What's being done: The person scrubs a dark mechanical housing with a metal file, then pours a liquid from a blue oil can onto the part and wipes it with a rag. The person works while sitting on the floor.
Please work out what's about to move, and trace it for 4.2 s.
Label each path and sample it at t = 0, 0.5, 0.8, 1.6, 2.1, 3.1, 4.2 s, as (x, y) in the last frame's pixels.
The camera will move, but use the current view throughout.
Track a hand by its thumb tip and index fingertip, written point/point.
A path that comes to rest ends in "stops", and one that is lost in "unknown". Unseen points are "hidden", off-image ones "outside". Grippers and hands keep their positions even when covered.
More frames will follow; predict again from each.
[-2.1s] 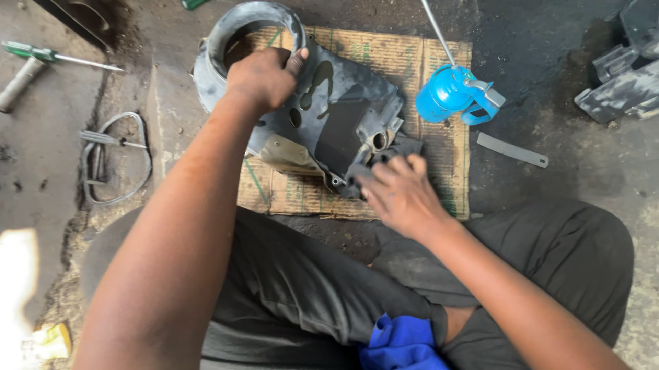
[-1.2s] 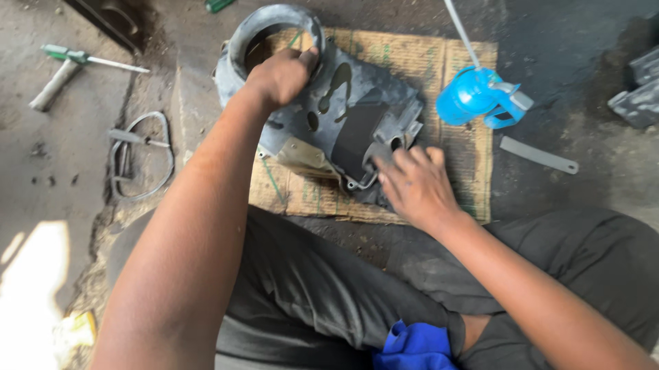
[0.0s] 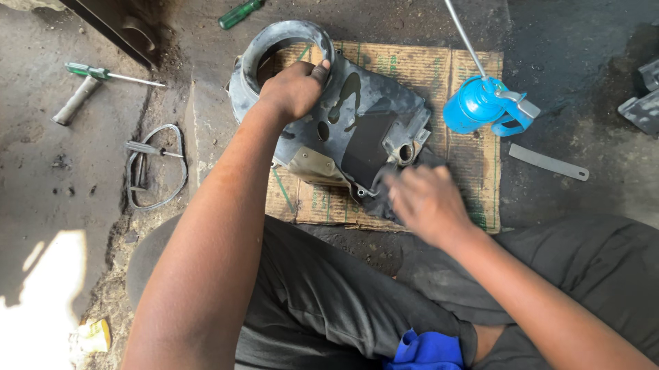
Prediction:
right hand: (395, 194)/(389, 178) (389, 181)/(394, 154) (396, 182)/(396, 161) (396, 162)/(390, 150) (396, 167)/(393, 151) (405, 157)/(405, 139) (396, 167)/(397, 142)

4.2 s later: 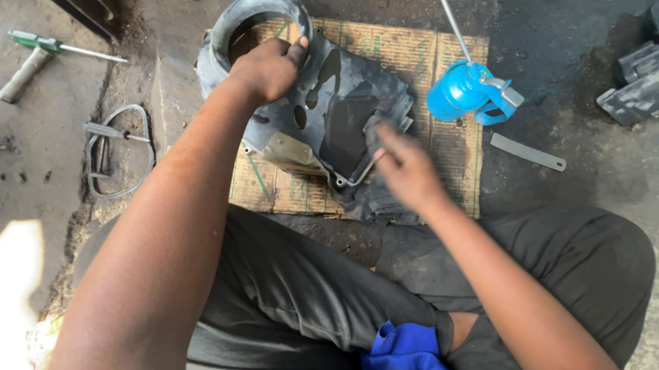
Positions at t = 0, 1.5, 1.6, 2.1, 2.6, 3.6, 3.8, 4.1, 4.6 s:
right hand: (378, 157)/(379, 130) (383, 159)/(378, 133) (382, 158)/(377, 134) (381, 157)/(376, 131) (391, 174)/(382, 146) (394, 164)/(385, 136) (393, 158)/(385, 130) stops

